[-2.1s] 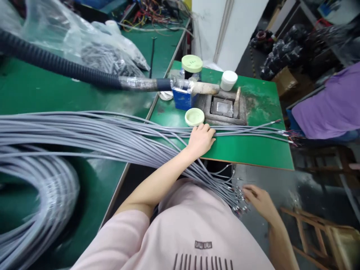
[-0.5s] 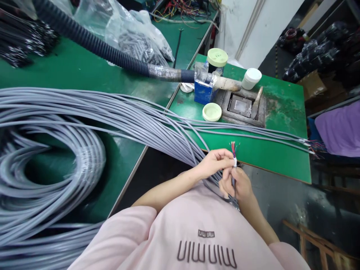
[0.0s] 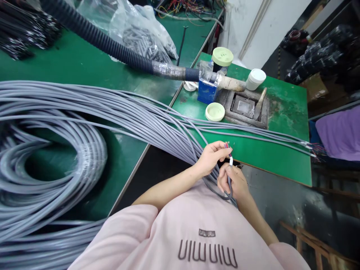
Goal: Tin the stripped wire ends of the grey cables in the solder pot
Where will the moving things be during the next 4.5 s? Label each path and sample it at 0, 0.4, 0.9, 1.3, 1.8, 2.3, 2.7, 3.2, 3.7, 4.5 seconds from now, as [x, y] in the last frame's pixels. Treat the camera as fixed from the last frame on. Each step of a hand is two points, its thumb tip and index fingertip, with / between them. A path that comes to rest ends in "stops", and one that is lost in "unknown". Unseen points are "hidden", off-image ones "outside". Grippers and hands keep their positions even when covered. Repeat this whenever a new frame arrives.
grey cable with stripped wire ends: [229, 180] [234, 176] [233, 179] [241, 164] [241, 160] [251, 147] [246, 143] [246, 143] [259, 128] [258, 128]
left hand: [233, 149]/[227, 151] [231, 156]/[229, 156] [232, 152]/[231, 153] [236, 150]/[232, 151] [234, 147]/[231, 149] [215, 138]/[215, 139] [218, 142]/[218, 141] stops
right hand: [227, 166]/[221, 176] [234, 164]/[227, 175] [233, 169]/[226, 182] [229, 161]/[236, 145] [237, 150]/[234, 152] [231, 116]/[235, 125] [219, 108]/[223, 112] [218, 108]/[222, 110] [246, 103]/[250, 107] [248, 105]/[251, 108]

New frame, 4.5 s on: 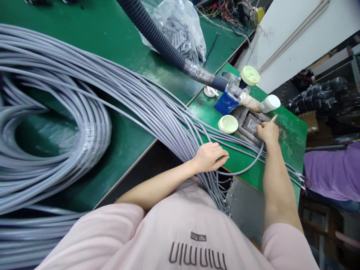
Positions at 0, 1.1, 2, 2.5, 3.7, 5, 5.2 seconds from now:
grey cable with stripped wire ends: [261, 150] [245, 172] [240, 173] [237, 184] [232, 180] [261, 178] [262, 181]
left hand: [228, 157]/[227, 157] [240, 156]/[238, 154] [239, 161]/[242, 162] [245, 177]/[241, 179] [235, 165]/[237, 168] [233, 154]/[232, 152] [232, 153]/[231, 151]
right hand: [257, 126]/[259, 129] [241, 152]/[238, 162] [239, 169]/[234, 174] [242, 164]/[240, 165] [244, 161]/[241, 161] [252, 169]/[250, 162] [252, 174]/[251, 166]

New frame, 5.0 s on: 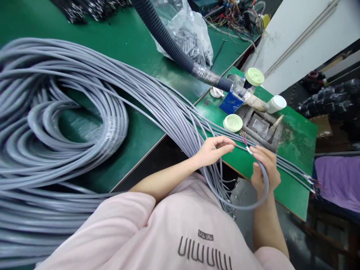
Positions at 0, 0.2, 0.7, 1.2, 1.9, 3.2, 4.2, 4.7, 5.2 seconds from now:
grey cable with stripped wire ends: [264, 171] [264, 173] [257, 173] [251, 175] [246, 175] [279, 126] [298, 117] [297, 122] [281, 148]
left hand: [236, 147]/[235, 146] [235, 146]/[234, 146] [240, 149]/[238, 148] [240, 148]/[236, 150] [236, 149]/[232, 152] [213, 125]/[215, 124] [213, 126]/[216, 125] stops
right hand: [255, 163]/[253, 155] [255, 166]/[254, 158] [248, 168]/[248, 160] [244, 165]/[242, 159] [238, 164]/[237, 158] [251, 113]/[248, 114] [269, 109]/[265, 113] [276, 115]/[274, 118] unknown

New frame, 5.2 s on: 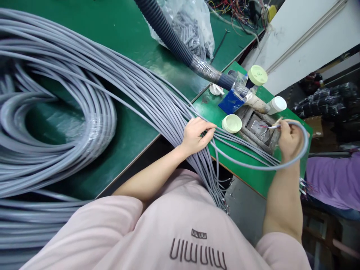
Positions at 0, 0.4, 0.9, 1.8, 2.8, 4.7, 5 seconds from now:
grey cable with stripped wire ends: [288, 149] [269, 210] [281, 252] [278, 242] [284, 240] outside outside
left hand: [214, 129]/[216, 129] [249, 175]/[247, 182] [252, 179]/[242, 187] [251, 179]/[241, 188] [251, 181]/[240, 189] [237, 175]/[239, 170] [256, 180]/[256, 171]

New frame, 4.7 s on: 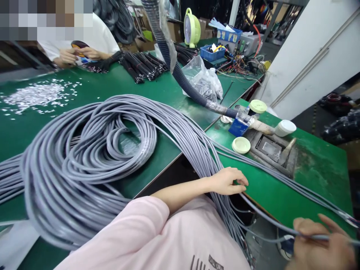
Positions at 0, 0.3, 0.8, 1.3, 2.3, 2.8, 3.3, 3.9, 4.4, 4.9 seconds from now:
grey cable with stripped wire ends: hidden [256, 195] [249, 196] [253, 192] [262, 193] [264, 195] [260, 192] [261, 189] [256, 185] [258, 186]
left hand: [247, 191]/[249, 188] [258, 188]/[263, 185] [254, 183]/[254, 188] [258, 185]/[255, 185] [259, 184]/[251, 183] [256, 184]/[251, 182] [252, 181]/[247, 180] [251, 181]/[246, 178] [248, 175]/[245, 175] [241, 163]/[237, 165]

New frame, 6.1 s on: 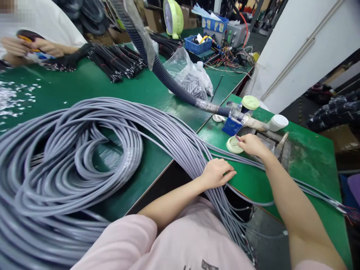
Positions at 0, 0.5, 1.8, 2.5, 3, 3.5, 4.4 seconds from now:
grey cable with stripped wire ends: [269, 204] [278, 203] [289, 199] [292, 194] [255, 176] [252, 186] [256, 203]
left hand: [235, 174]/[232, 173] [235, 174]/[232, 173] [235, 175]/[232, 174] [236, 174]/[234, 173] [249, 174]/[249, 169] [243, 166]/[243, 170] [253, 188]/[253, 188]
right hand: [240, 143]/[242, 148] [255, 142]/[259, 147] [270, 148]/[271, 152] [266, 154]/[276, 164] [247, 169]/[248, 177] [250, 186]/[246, 187] [258, 169]/[254, 178]

